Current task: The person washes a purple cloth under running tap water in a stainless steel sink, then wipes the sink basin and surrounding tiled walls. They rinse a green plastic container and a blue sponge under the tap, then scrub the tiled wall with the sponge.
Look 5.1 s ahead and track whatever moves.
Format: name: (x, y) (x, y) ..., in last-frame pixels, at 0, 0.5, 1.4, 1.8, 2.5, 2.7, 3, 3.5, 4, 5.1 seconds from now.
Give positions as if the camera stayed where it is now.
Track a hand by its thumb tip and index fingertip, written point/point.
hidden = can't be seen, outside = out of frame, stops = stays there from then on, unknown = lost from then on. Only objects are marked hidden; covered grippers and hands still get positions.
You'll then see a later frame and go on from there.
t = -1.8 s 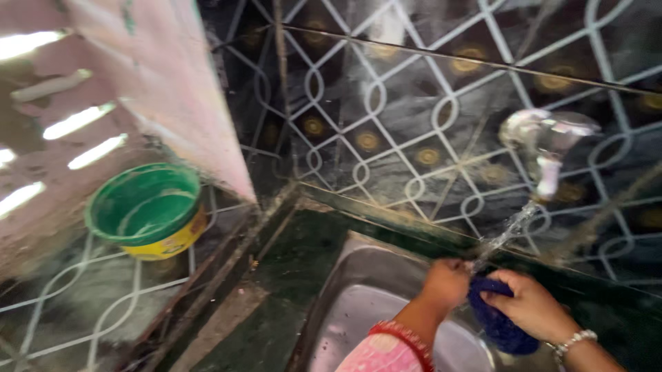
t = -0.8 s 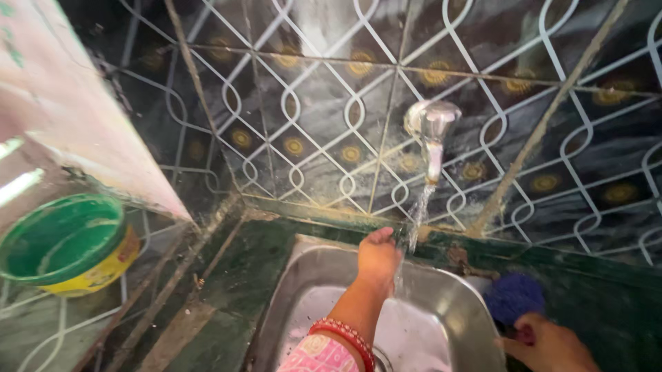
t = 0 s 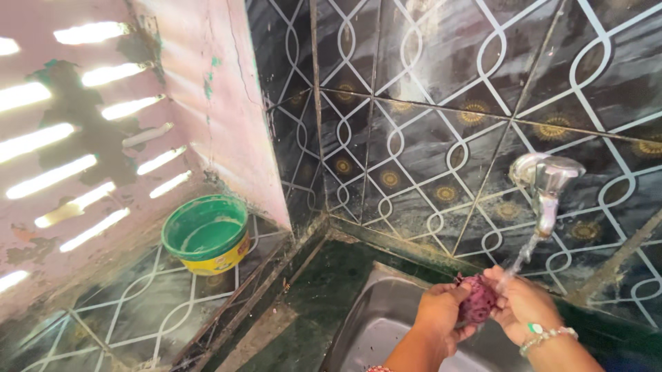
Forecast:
purple cloth: (476, 299) (483, 319) (504, 318) (464, 335) outside outside outside outside outside hidden
chrome tap handle: (554, 172) (554, 172) (558, 176) (555, 177) (574, 180) stops
left hand: (466, 286)/(463, 289) (479, 293)/(478, 288) (491, 316)/(479, 297) (448, 325)/(446, 305) (459, 345)/(431, 312) (457, 357)/(431, 330) outside outside outside (553, 352)/(538, 335)
right hand: (495, 273)/(490, 275) (468, 276)/(468, 287) (533, 191)/(582, 180) (534, 196)/(559, 173) outside/(499, 362) outside outside outside outside outside

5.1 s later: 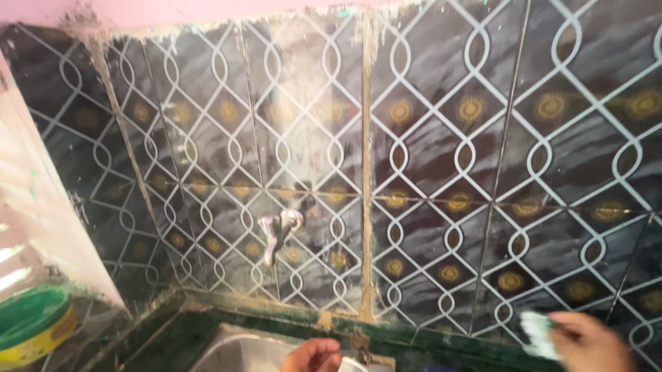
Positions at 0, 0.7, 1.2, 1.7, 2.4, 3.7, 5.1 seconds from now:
green scouring sponge: (542, 335) (323, 246) (326, 301) (308, 119) (233, 75) (212, 77) (141, 53)
left hand: (340, 355)/(335, 346) (273, 286)/(268, 263) (311, 309)/(301, 304) (271, 260)/(268, 248) (247, 186)/(240, 176) (258, 125)/(232, 95) (196, 79)/(179, 76)
right hand: (552, 333)/(554, 314) (331, 254)/(332, 236) (326, 298)/(321, 289) (309, 139)/(305, 117) (230, 123)/(228, 81) (231, 117)/(206, 81) (248, 59)/(244, 6)

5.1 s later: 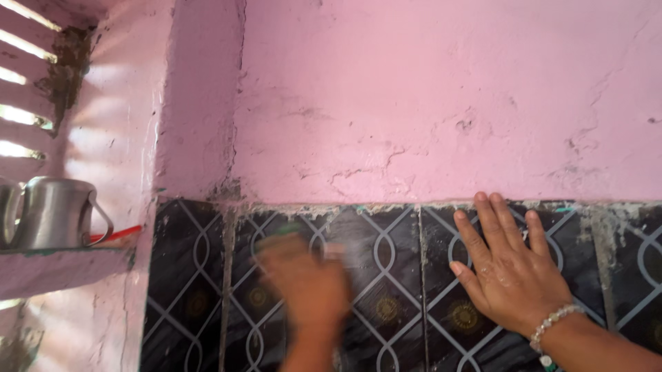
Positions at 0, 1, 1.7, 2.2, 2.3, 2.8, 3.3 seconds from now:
green scouring sponge: (283, 238) (367, 226) (344, 268) (453, 332) (441, 334) (349, 325) (392, 231)
left hand: (338, 270)/(312, 263) (400, 264)/(375, 216) (377, 311)/(355, 265) outside/(462, 332) outside/(453, 336) (387, 355)/(354, 321) (415, 276)/(407, 231)
right hand: (456, 267)/(461, 211) (451, 270)/(454, 212) (461, 269)/(465, 212) (459, 268)/(464, 211) (460, 267)/(465, 213) (453, 268)/(461, 215) (441, 278)/(448, 225)

